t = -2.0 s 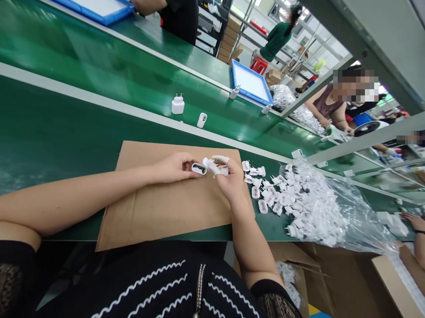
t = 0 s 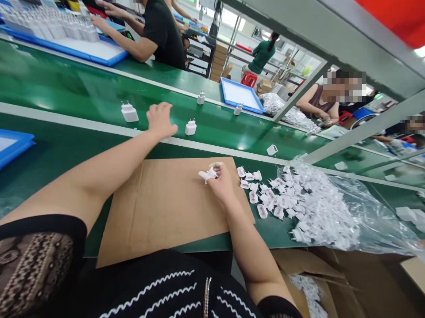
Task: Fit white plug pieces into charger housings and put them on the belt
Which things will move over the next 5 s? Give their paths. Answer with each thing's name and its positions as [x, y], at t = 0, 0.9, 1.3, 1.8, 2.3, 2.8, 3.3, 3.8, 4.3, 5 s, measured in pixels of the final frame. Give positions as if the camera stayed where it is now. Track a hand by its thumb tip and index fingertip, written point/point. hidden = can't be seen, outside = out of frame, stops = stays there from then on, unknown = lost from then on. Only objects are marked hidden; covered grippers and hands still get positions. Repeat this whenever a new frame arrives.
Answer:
white charger housing: hidden [194, 177] [189, 176] [197, 178] [202, 185] [208, 180] [219, 152] [204, 126] [108, 110] [108, 110]
white charger housing: [272, 150] [272, 150] [272, 150] [272, 150] [272, 150] [272, 150] [272, 150] [272, 150] [231, 138] [207, 178]
handful of white plug pieces: hidden hidden hidden hidden hidden hidden [257, 166] [280, 179] [260, 173] [224, 179]
left hand: [176, 128]/[172, 109] [206, 187]/[199, 180] [203, 185]/[196, 182] [202, 184]/[193, 182] [201, 185]/[197, 180] [200, 180]/[198, 174] [208, 155]/[200, 150] [197, 130]/[190, 124] [215, 140]/[215, 130] [212, 188]/[212, 168]
right hand: [201, 174]/[209, 167] [209, 173]/[206, 167] [207, 180]/[198, 180] [204, 181]/[202, 177] [207, 176]/[214, 162] [237, 172]/[243, 169] [255, 171]/[256, 166] [282, 174]/[283, 172] [265, 162]/[257, 162] [220, 175]/[216, 171]

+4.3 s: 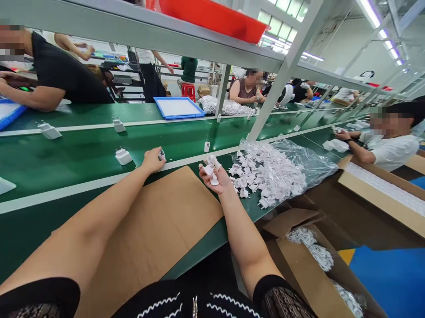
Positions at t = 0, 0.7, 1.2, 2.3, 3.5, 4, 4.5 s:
white charger housing: [161, 155] [143, 205] [143, 188] [142, 206] [138, 205] [141, 205] [131, 203]
handful of white plug pieces: [212, 170] [180, 192] [182, 192] [173, 196] [173, 193] [176, 196] [179, 197]
left hand: [165, 159]/[162, 149] [170, 207]/[166, 187] [162, 194]/[164, 185] [168, 206]/[167, 205] [168, 205]/[169, 200] [169, 205]/[169, 193] [163, 203]/[165, 201]
right hand: [212, 159]/[205, 162] [173, 191]/[170, 188] [169, 189]/[176, 184] [170, 201]/[165, 197] [170, 198]/[171, 197] [170, 200]/[172, 201] [168, 205]/[163, 192]

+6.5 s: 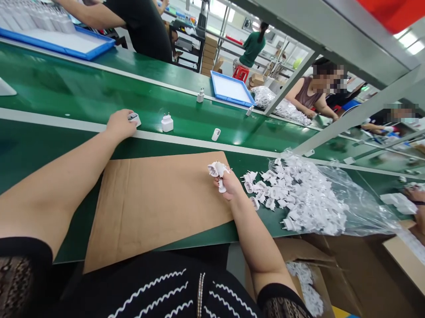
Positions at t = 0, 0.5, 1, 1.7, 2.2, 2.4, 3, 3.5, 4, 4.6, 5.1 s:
white charger housing: [134, 119] [175, 175] [170, 176] [138, 178] [155, 179] [159, 183] [181, 125] [43, 94] stops
white charger housing: [216, 134] [216, 134] [216, 134] [216, 134] [216, 134] [216, 134] [216, 134] [143, 122] [182, 174] [171, 171] [171, 171]
handful of white plug pieces: [218, 172] [209, 177] [210, 174] [192, 179] [192, 180] [192, 178] [208, 170] [205, 172] [208, 170] [194, 171] [196, 172]
left hand: [137, 123]/[133, 114] [190, 182]/[187, 170] [192, 190]/[190, 176] [192, 186]/[180, 181] [190, 186]/[185, 182] [192, 186]/[184, 181] [189, 132]/[181, 121] [158, 129]/[153, 118] [198, 183]/[188, 174] [195, 179]/[188, 177] [195, 180]/[190, 175]
right hand: [212, 167]/[217, 168] [202, 178]/[205, 174] [209, 178]/[206, 170] [196, 183]/[187, 179] [196, 184]/[190, 185] [191, 182]/[187, 176] [204, 164]/[202, 160] [199, 170]/[198, 164] [203, 170]/[204, 164] [197, 174]/[190, 171] [199, 175]/[192, 171]

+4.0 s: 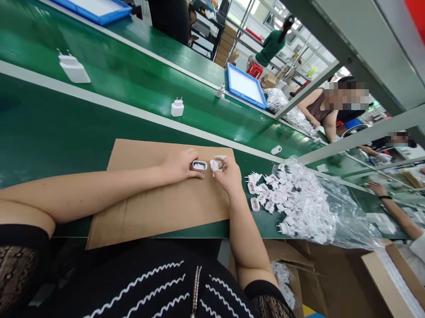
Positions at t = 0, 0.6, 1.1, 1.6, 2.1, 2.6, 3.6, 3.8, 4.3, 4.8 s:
white charger housing: [199, 165] [185, 158] [186, 159] [212, 163] [196, 105] [149, 68] stops
handful of white plug pieces: [216, 165] [204, 164] [205, 165] hidden hidden hidden hidden hidden hidden hidden
handful of white plug pieces: hidden hidden hidden hidden [250, 175] [248, 175] [262, 168] [266, 166] [229, 159] [235, 162]
left hand: [206, 177]/[196, 166] [204, 172]/[196, 169] [203, 172]/[198, 167] [205, 162]/[194, 162] [196, 107]/[185, 113] [219, 151]/[220, 142] [211, 195]/[218, 178] [210, 195]/[218, 179] [220, 166]/[218, 152] [220, 155]/[214, 152]
right hand: [212, 164]/[213, 159] [207, 168]/[200, 163] [208, 168]/[201, 164] [219, 168]/[225, 155] [246, 176]/[255, 172] [246, 180]/[251, 169] unknown

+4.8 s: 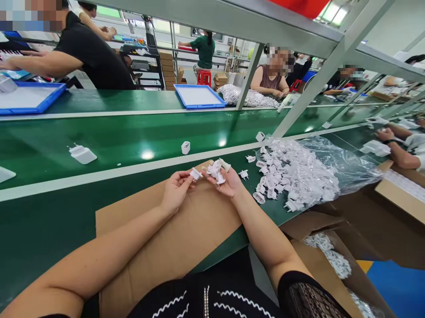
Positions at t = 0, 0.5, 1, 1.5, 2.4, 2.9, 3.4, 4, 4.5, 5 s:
white charger housing: [186, 148] [186, 148] [186, 148] [164, 152] [175, 198] [166, 202] [168, 201] [178, 200] [178, 198] [188, 204]
handful of white plug pieces: [216, 171] [211, 177] [209, 177] [209, 182] [200, 189] [197, 190] [198, 189] [201, 188] [216, 200] [205, 200]
left hand: [196, 176]/[192, 174] [196, 178]/[195, 176] [198, 169]/[197, 164] [167, 154]/[166, 148] [196, 197]/[191, 194] [196, 198]/[190, 196] [195, 197]/[191, 192] [194, 199]/[188, 189] [191, 192]/[188, 193] [192, 210]/[194, 193]
right hand: [219, 163]/[210, 163] [207, 183]/[203, 176] [210, 184]/[205, 177] [211, 187]/[207, 180] [195, 193]/[192, 189] [194, 193]/[190, 189] [199, 193]/[191, 189] [197, 195]/[193, 190] [212, 201]/[212, 196] [197, 211]/[187, 194]

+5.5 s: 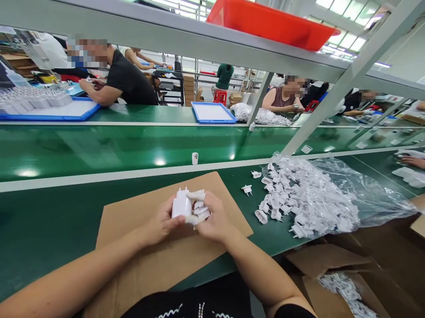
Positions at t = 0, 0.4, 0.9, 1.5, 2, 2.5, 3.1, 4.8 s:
white charger housing: [181, 205] [162, 156] [84, 167] stops
white charger housing: [195, 158] [195, 158] [195, 158] [187, 194] [179, 200] [182, 201] [188, 199] [177, 153]
handful of white plug pieces: [201, 211] [215, 215] [208, 201] [216, 189] [202, 195] [202, 195] [202, 194] [204, 192]
left hand: [187, 218]/[190, 205] [168, 159]/[162, 155] [173, 163]/[174, 146] [194, 194]/[191, 189] [199, 204]/[197, 198] [197, 204]/[198, 195] [195, 203]/[194, 202] [180, 155]/[176, 153]
right hand: [187, 221]/[185, 201] [216, 220]/[213, 210] [209, 210]/[205, 203] [213, 189]/[213, 184] [197, 196]/[195, 194] [200, 200]/[198, 197] [198, 201]/[198, 197] [200, 203]/[200, 184]

